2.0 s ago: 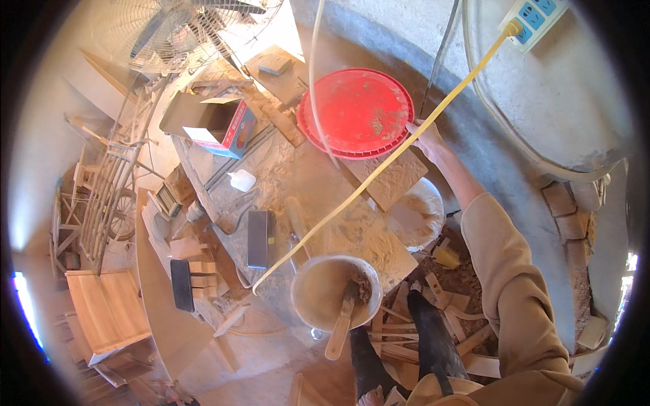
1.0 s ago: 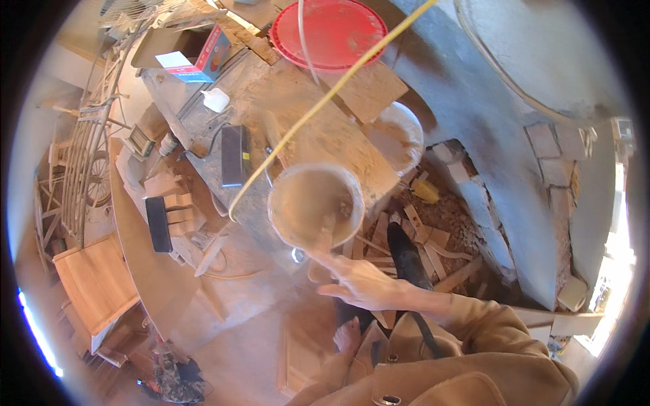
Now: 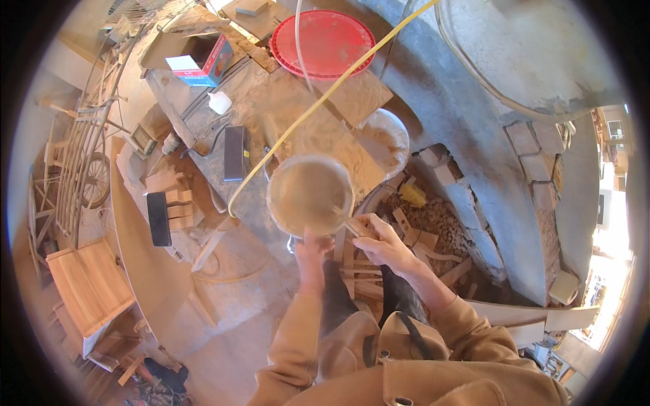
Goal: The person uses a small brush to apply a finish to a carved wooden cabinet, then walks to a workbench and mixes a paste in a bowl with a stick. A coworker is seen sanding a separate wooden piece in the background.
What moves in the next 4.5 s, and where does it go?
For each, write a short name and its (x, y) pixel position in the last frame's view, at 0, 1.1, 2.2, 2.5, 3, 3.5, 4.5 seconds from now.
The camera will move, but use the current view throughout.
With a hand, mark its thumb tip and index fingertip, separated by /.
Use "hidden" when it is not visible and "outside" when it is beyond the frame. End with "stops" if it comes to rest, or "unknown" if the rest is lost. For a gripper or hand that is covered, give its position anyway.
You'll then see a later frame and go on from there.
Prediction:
round bowl of brown paste: (311, 196) (297, 193) hidden hidden (295, 192) (291, 192) (314, 179)
wooden-handled putty knife: (354, 226) (401, 180) (353, 166) (350, 166) (351, 164) (369, 168) (374, 175)
left hand: (308, 227)/(318, 229) (282, 232)/(261, 227) (300, 218)/(277, 210) (302, 215)/(277, 206) (304, 221)/(274, 215) (282, 224)/(258, 220) (299, 199)/(303, 195)
right hand: (358, 238)/(354, 224) (414, 168)/(413, 178) (359, 156)/(358, 154) (356, 153)/(361, 155) (363, 154)/(364, 160) (387, 160)/(385, 165) (413, 192)/(408, 191)

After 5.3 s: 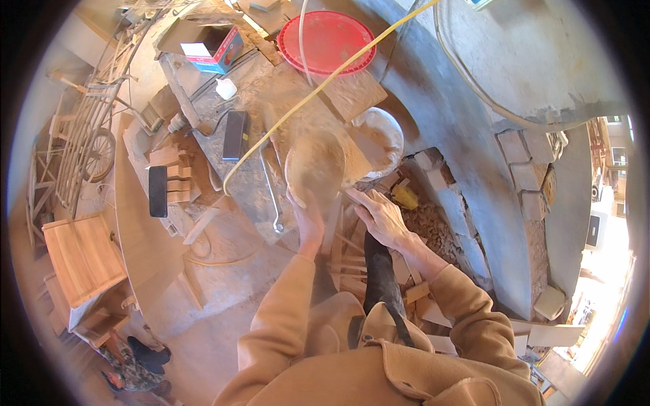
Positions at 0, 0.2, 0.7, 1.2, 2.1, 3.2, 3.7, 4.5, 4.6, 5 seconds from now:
wooden-handled putty knife: (346, 190) (342, 193) (347, 173) (344, 192) (346, 183) (346, 182) (347, 179) (344, 177) (346, 178) (338, 181)
right hand: (359, 209)/(350, 190) (365, 213)/(346, 194) (361, 194)/(349, 175) (364, 208)/(349, 193) (360, 200)/(347, 181) (365, 205)/(348, 183) (366, 199)/(347, 181) (355, 191)/(345, 177) (354, 193)/(345, 180) (352, 198)/(343, 182)

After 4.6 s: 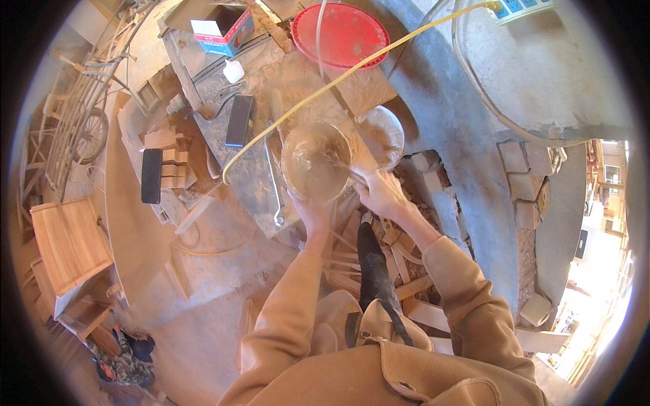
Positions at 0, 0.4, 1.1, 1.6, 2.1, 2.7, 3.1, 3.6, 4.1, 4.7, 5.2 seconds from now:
wooden-handled putty knife: (352, 174) (344, 177) (346, 189) (350, 173) (350, 187) (351, 171) (356, 184) (357, 175) stops
right hand: (360, 190)/(351, 175) (358, 194)/(349, 177) (355, 201)/(349, 185) (371, 200)/(356, 179) (363, 199)/(354, 183) (369, 189)/(354, 170) (363, 194)/(358, 179) (372, 190)/(359, 170) stops

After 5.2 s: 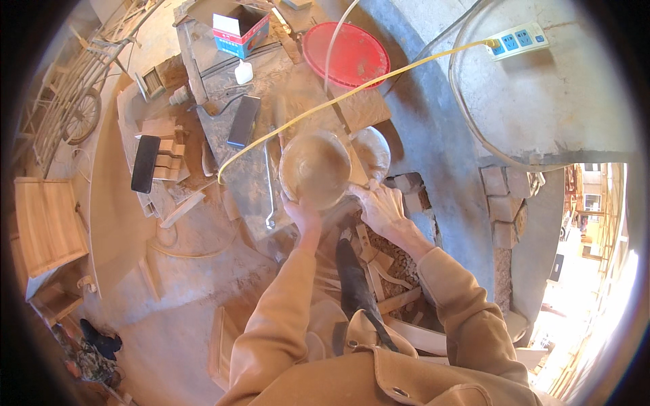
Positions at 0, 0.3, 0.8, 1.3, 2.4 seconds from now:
right hand: (365, 200)/(353, 185) (362, 206)/(349, 183) (363, 210)/(346, 186) (352, 206)/(346, 190) (349, 215)/(343, 196)

